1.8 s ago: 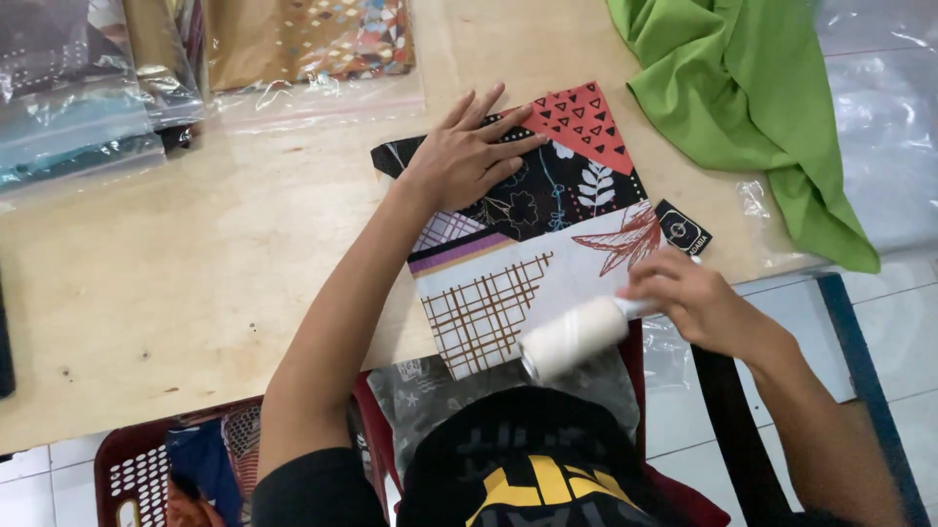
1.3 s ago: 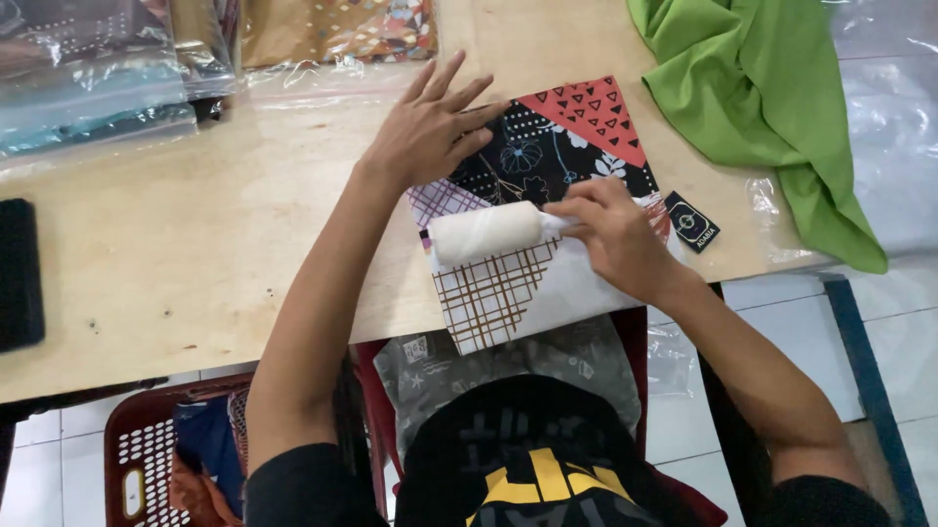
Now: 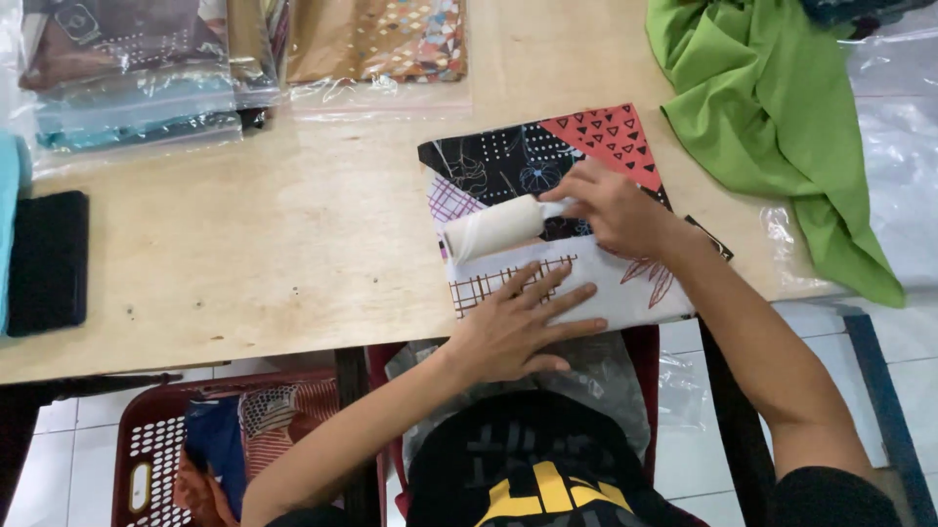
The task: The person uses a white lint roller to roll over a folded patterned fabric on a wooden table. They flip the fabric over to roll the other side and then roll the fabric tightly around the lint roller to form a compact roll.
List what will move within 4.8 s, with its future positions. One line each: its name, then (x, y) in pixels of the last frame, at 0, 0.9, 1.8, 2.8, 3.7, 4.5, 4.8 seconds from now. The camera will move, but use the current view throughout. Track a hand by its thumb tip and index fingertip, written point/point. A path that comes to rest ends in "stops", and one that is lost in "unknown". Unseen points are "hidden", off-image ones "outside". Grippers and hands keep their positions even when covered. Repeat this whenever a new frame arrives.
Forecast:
white lint roller: (501, 225) (550, 229) (600, 191) (624, 169) (817, 97) (815, 131) (815, 131)
left hand: (575, 372)/(608, 320) (579, 371)/(610, 308) (674, 354)/(718, 287) (666, 352)/(708, 288) (644, 361)/(679, 292) (480, 347)/(503, 329) (478, 338)/(501, 319)
right hand: (565, 207)/(552, 203) (611, 212)/(603, 204) (678, 179)/(655, 168) (693, 161)/(671, 150) (858, 188)/(872, 84) (630, 329)/(642, 252) (631, 308)/(628, 281)

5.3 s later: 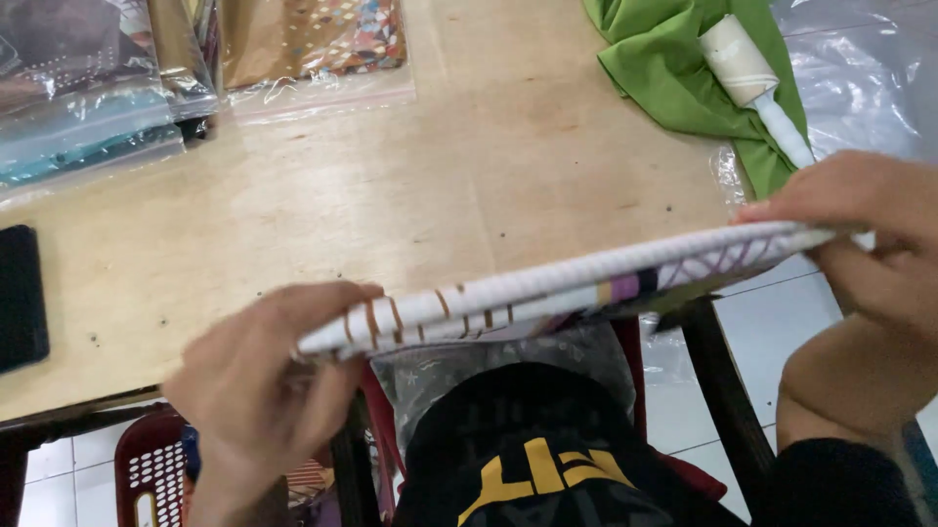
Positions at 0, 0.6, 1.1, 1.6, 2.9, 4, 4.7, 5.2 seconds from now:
white lint roller: (744, 72) (744, 72) (744, 72) (744, 72) (765, 60) (463, 119) (437, 160) (395, 92)
folded multicolor patterned fabric: (564, 293) (502, 224) (489, 189) stops
left hand: (343, 313)/(357, 309) (374, 152)/(368, 175) (360, 121)/(352, 141) (414, 124)/(381, 87) (620, 260)/(587, 202) (592, 262)/(557, 201) stops
right hand: (790, 231)/(744, 210) (538, 99)/(537, 94) (520, 64)/(520, 58) (771, 73)/(813, 75) (762, 97)/(813, 58) (495, 125)/(470, 88) (485, 147)/(486, 124) (458, 90)/(457, 78)

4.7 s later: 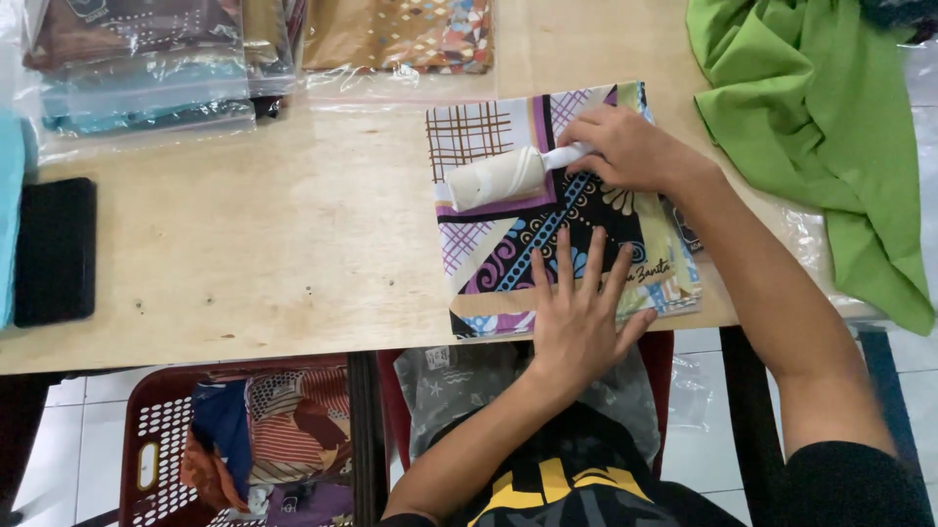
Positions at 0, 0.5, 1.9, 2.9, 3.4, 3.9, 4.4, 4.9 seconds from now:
white lint roller: (506, 176) (475, 98) (520, 216) (566, 220) (654, 230) (666, 298) (645, 216) (605, 213)
left hand: (657, 313)/(628, 249) (659, 313)/(632, 245) (434, 108)/(456, 87) (524, 157)/(541, 127) (580, 145)/(608, 128) (616, 144)/(640, 131) (610, 145)/(638, 131) (605, 139)/(637, 123)
right hand: (560, 172)/(565, 148) (541, 106)/(543, 94) (598, 215)/(595, 198) (640, 225)/(633, 209) (735, 239)/(738, 218) (749, 285)/(734, 275) (718, 235)/(710, 212) (680, 224)/(676, 199)

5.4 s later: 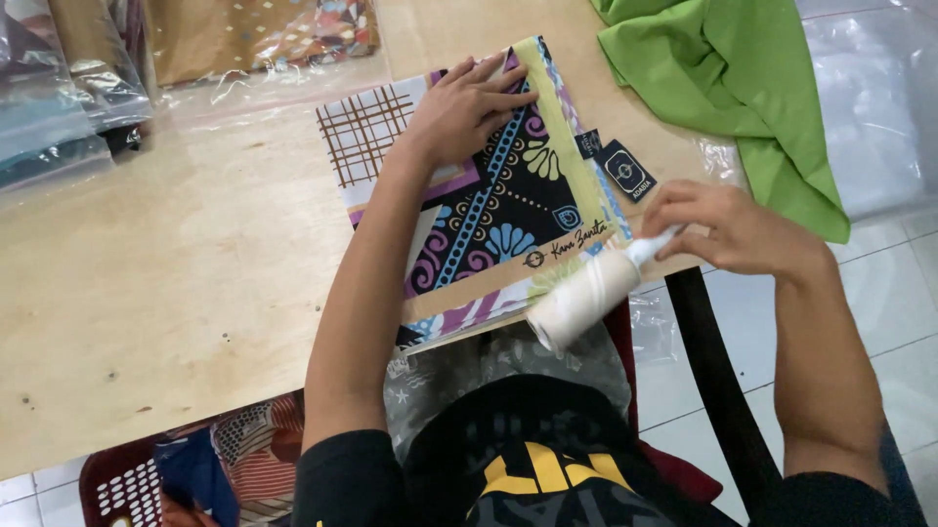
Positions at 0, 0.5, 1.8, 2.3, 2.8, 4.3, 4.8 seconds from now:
white lint roller: (591, 291) (573, 297) (783, 91) stops
folded multicolor patterned fabric: (475, 195) (475, 195) (486, 196) (476, 177) (493, 47) (454, 154) (448, 154)
left hand: (514, 113)/(540, 95) (515, 115)/(540, 96) (338, 129)/(322, 120) (307, 74)/(330, 37) (321, 200)/(338, 196) (375, 164)/(345, 117) (408, 244)/(388, 195)
right hand: (663, 246)/(644, 245) (643, 268)/(621, 258) (543, 92)/(537, 30) (559, 34)/(556, 24) (657, 84)/(663, 89) (484, 140)/(493, 73) (490, 210)/(467, 160)

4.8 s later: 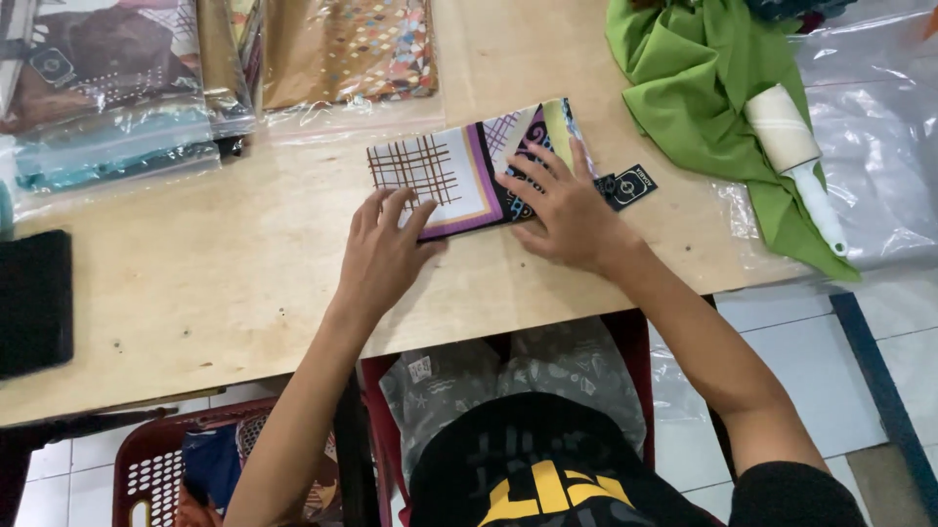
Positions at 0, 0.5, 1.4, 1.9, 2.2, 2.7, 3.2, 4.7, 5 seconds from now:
white lint roller: (787, 138) (787, 138) (859, 110) (517, 256) (623, 158) (575, 199) (531, 248) (473, 372) (639, 301)
folded multicolor patterned fabric: (485, 173) (520, 205) (536, 226) stops
left hand: (442, 246)/(431, 202) (469, 305)/(480, 290) (486, 304)/(462, 242) (492, 304)/(455, 237) (492, 305)/(453, 236) (492, 306)/(453, 236) (492, 306)/(453, 238) (611, 213)/(611, 148) (544, 185)/(501, 141)
right hand: (517, 224)/(501, 179) (634, 198)/(623, 197) (853, 175)/(877, 173) (552, 294)/(572, 287) (634, 212)/(657, 205) (599, 248)/(619, 245) (565, 287)/(587, 280) (523, 399)/(510, 358) (674, 335)/(686, 318)

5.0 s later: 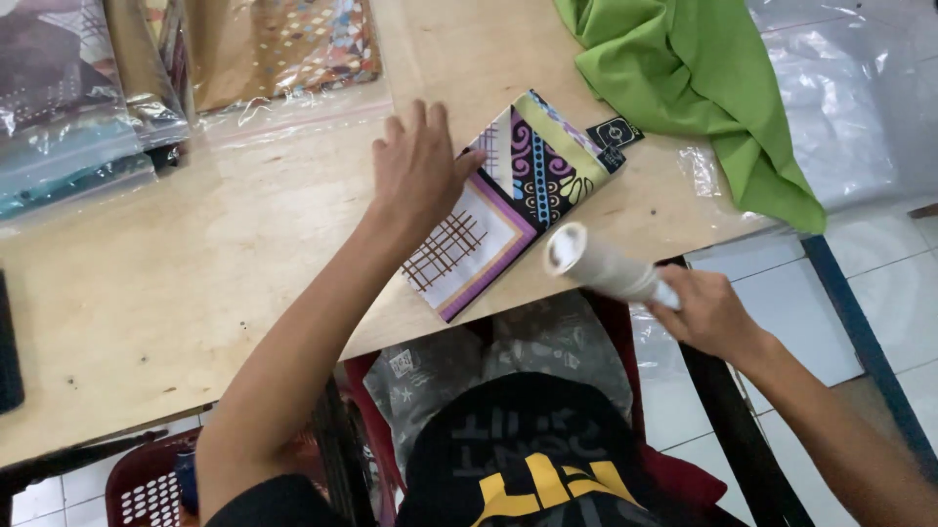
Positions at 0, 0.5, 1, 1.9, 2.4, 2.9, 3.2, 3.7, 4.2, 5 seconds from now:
white lint roller: (607, 269) (545, 163) (574, 86) (486, 268) (511, 230) (537, 197) (577, 154) (484, 283) (594, 134) (543, 199)
folded multicolor patterned fabric: (500, 206) (479, 197) (558, 254) (506, 215) stops
left hand: (496, 161)/(446, 119) (450, 319)/(448, 300) (405, 280)/(413, 240) (473, 353)/(447, 299) (478, 357)/(448, 298) (478, 359)/(449, 299) (478, 359)/(449, 301) (481, 357)/(484, 321) (464, 351)/(480, 330) (465, 350)/(480, 329)
right hand: (643, 299)/(654, 281) (592, 182)/(585, 153) (654, 124)/(647, 100) (552, 303)/(536, 286) (572, 270)/(570, 258) (585, 249)/(584, 236) (615, 206)/(617, 198) (537, 329)/(540, 303) (610, 198)/(623, 191) (597, 237)/(595, 228)

